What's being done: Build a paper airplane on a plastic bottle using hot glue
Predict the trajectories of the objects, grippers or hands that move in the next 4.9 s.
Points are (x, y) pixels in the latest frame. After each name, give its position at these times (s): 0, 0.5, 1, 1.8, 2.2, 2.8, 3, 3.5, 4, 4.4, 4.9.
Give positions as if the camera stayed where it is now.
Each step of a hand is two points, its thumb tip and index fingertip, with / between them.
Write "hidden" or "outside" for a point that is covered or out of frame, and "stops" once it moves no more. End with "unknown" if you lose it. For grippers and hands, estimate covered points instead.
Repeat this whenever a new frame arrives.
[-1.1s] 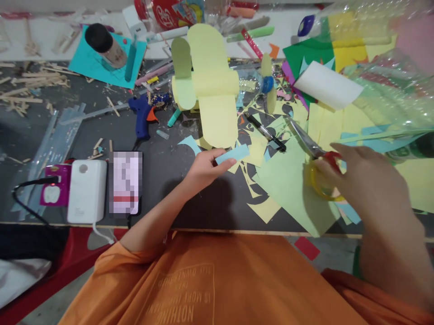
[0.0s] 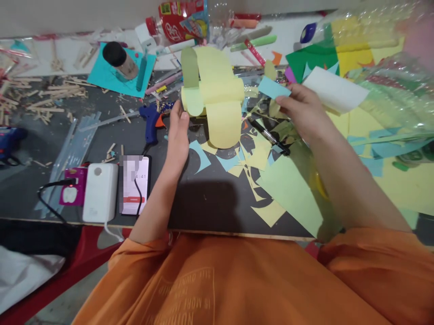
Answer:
light blue paper strip: (273, 88) (288, 127) hidden hidden hidden hidden hidden hidden hidden hidden hidden
plastic bottle airplane with yellow paper wings: (224, 91) (236, 117) stops
blue hot glue gun: (152, 114) (152, 114) (152, 111) (148, 108) (193, 116) (200, 118) (196, 119) (186, 119) (181, 118) (189, 116) (203, 113)
left hand: (183, 110)/(181, 99) (190, 140)/(191, 123) (167, 120)/(158, 118) (172, 127)/(166, 130) (205, 123)/(195, 140) (208, 128)/(201, 133) (206, 128)/(198, 130) (201, 126)/(185, 139) (197, 125)/(182, 139) (203, 124)/(186, 137) (210, 125)/(198, 132)
right hand: (276, 97)/(280, 97) (293, 134)/(292, 137) (261, 134)/(256, 139) (258, 136)/(248, 140) stops

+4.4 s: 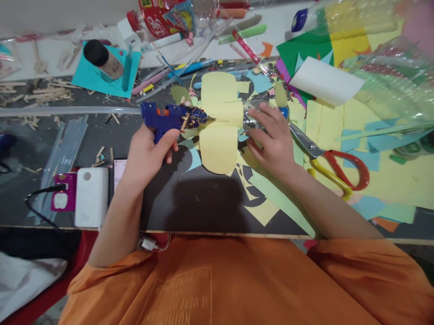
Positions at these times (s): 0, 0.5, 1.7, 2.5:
blue hot glue gun: (167, 118) (183, 115) (119, 109) (134, 113)
left hand: (185, 126)/(171, 140) (194, 126)/(183, 134) (132, 117)/(129, 118) (195, 132)/(189, 123)
right hand: (247, 137)/(243, 140) (246, 137)/(241, 139) (247, 137)/(243, 141) (257, 133)/(255, 138)

